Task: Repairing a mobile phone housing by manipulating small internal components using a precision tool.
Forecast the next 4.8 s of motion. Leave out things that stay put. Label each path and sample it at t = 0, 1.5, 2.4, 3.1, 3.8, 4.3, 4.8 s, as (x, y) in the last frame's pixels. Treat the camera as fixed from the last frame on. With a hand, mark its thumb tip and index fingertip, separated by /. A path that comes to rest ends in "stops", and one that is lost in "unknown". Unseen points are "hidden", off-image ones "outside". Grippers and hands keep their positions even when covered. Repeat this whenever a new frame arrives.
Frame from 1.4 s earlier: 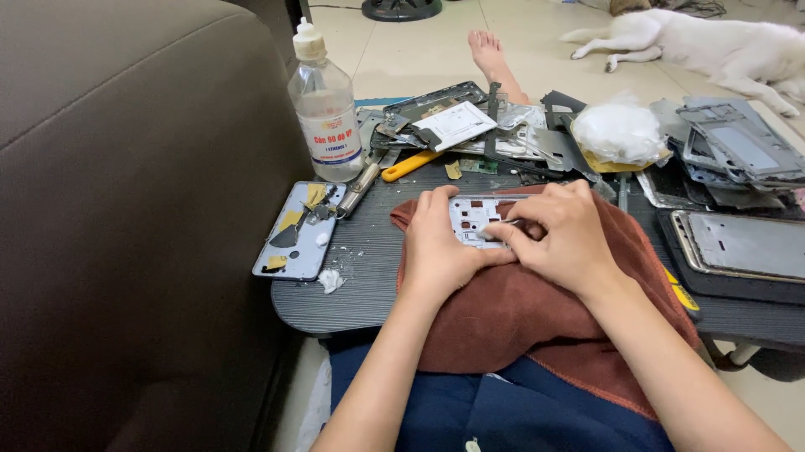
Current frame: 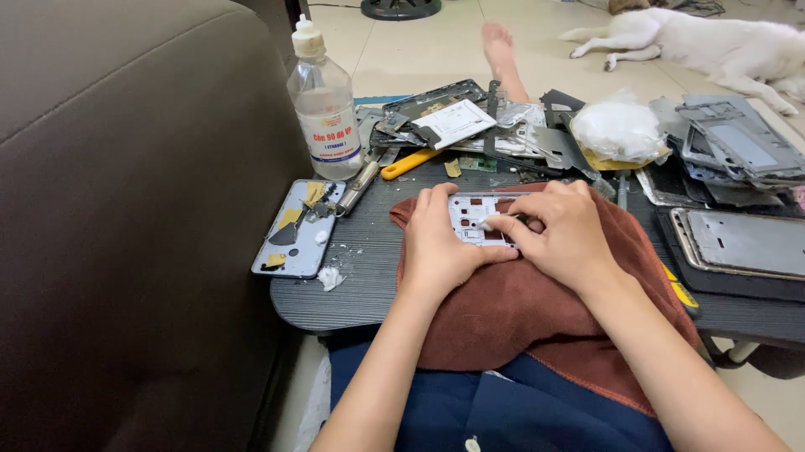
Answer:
right hand: (493, 217)/(511, 223) (489, 222)/(508, 227) (490, 224)/(506, 226) (490, 225)/(507, 228) (491, 227)/(507, 230) (492, 228)/(508, 231) (484, 214)/(501, 207)

